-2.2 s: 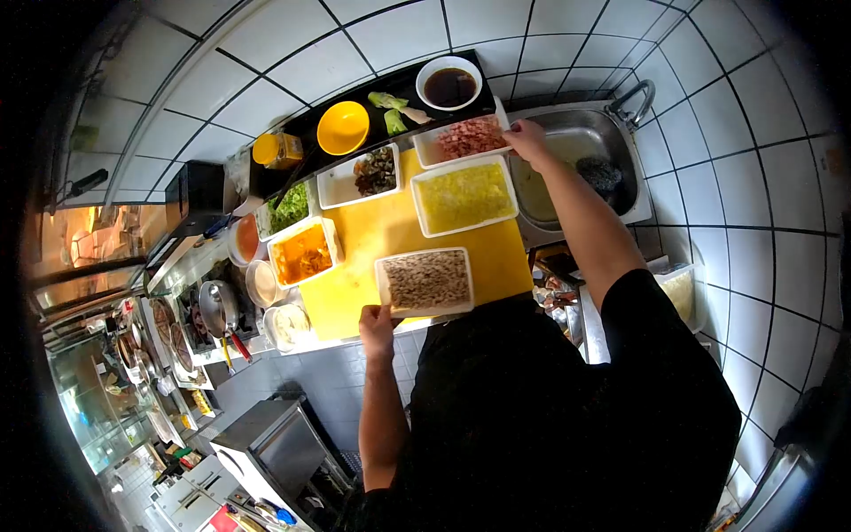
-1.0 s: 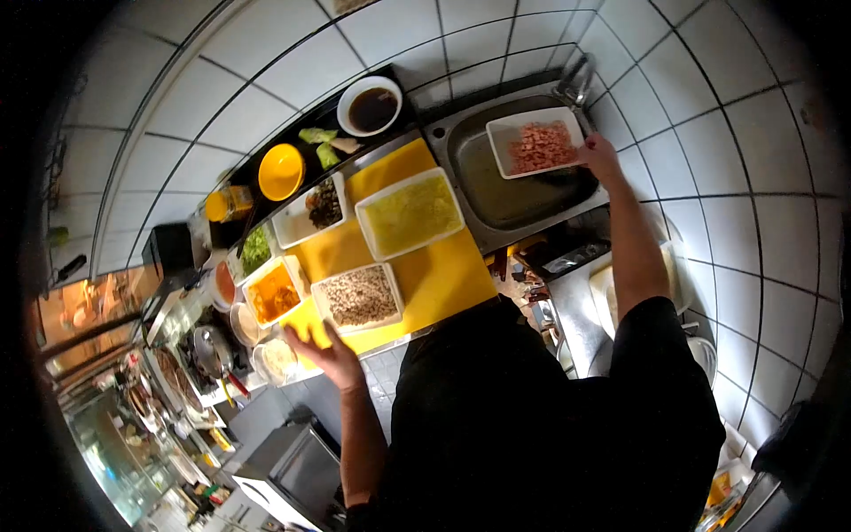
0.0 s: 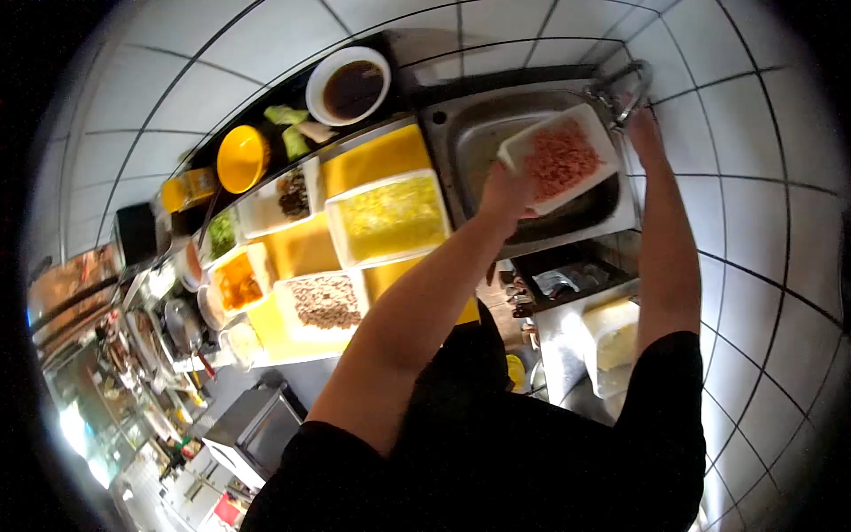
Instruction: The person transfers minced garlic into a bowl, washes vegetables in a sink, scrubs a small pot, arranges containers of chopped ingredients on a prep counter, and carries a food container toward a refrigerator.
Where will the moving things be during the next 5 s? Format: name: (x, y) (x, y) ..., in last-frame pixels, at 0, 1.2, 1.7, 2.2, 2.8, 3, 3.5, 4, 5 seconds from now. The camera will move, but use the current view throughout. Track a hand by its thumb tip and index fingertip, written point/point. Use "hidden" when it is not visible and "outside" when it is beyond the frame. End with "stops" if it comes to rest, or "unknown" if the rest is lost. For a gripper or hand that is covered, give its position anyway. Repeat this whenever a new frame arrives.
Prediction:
white tub of diced pink meat: (558, 160) (538, 157) (557, 170) (556, 173) (538, 149) (508, 135) (407, 144) (346, 165) (328, 177)
white tub of diced mushrooms: (323, 303) (323, 303) (323, 303) (323, 303) (323, 303) (323, 303) (323, 303) (323, 303) (292, 411)
left hand: (532, 171)/(519, 167) (514, 176)/(516, 173) (522, 183)/(520, 169) (531, 185)/(526, 182) (453, 199)/(435, 172) (356, 292)/(353, 278) (366, 341)/(371, 338) (307, 336)/(315, 330) (292, 436)/(294, 429)
right hand: (622, 110)/(623, 103) (624, 126)/(615, 126) (622, 102)/(611, 100) (644, 126)/(631, 119) (596, 158)/(589, 152) (573, 141)/(568, 134) (474, 118)/(480, 109) (400, 128)/(418, 116) (326, 401)/(311, 387)

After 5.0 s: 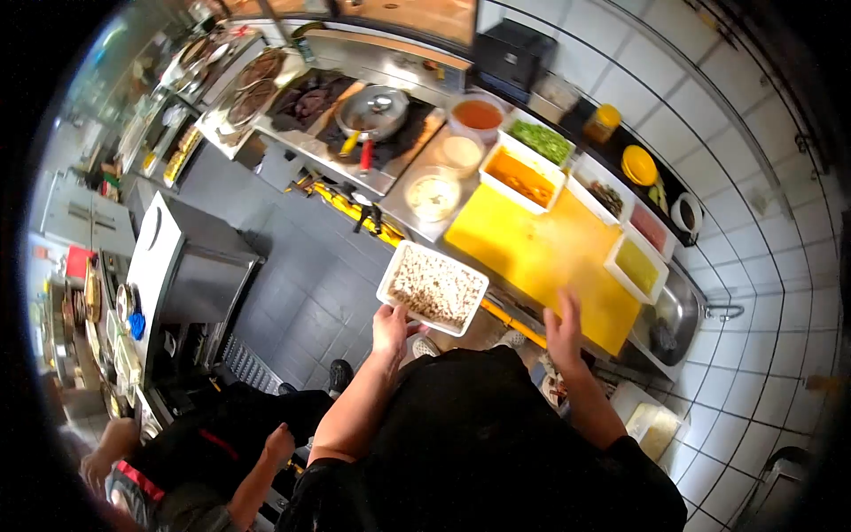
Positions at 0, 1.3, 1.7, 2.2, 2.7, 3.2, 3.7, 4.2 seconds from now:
white tub of diced mushrooms: (432, 287) (184, 208) (168, 170) (152, 161) (139, 165) (122, 171) (107, 194) (94, 222)
left hand: (403, 305)/(409, 302) (155, 234)/(167, 226) (140, 211)/(144, 216) (134, 210)/(131, 217) (125, 182)/(129, 188) (115, 185)/(118, 184) (102, 202)/(104, 200) (92, 220)/(93, 223)
right hand: (550, 311)/(562, 291) (195, 193)/(199, 200) (175, 159)/(179, 165) (156, 145)/(159, 151) (139, 147)/(142, 152) (118, 157)/(122, 159) (119, 154)/(122, 152) (96, 185)/(95, 185)

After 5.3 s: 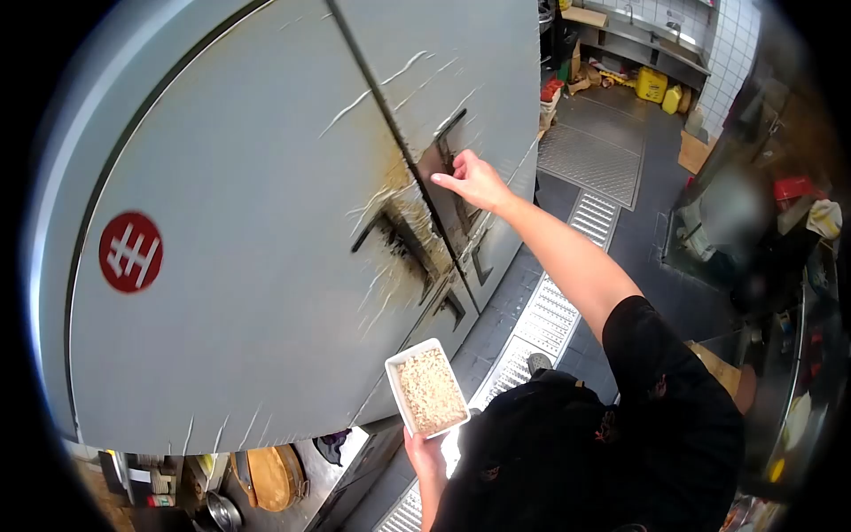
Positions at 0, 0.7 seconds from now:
white tub of diced mushrooms: (427, 390) (490, 301)
grey refrigerator door: (459, 93) (597, 96)
left hand: (424, 431)/(417, 411) (487, 346)/(476, 325)
right hand: (435, 181)/(458, 162) (578, 224)/(579, 184)

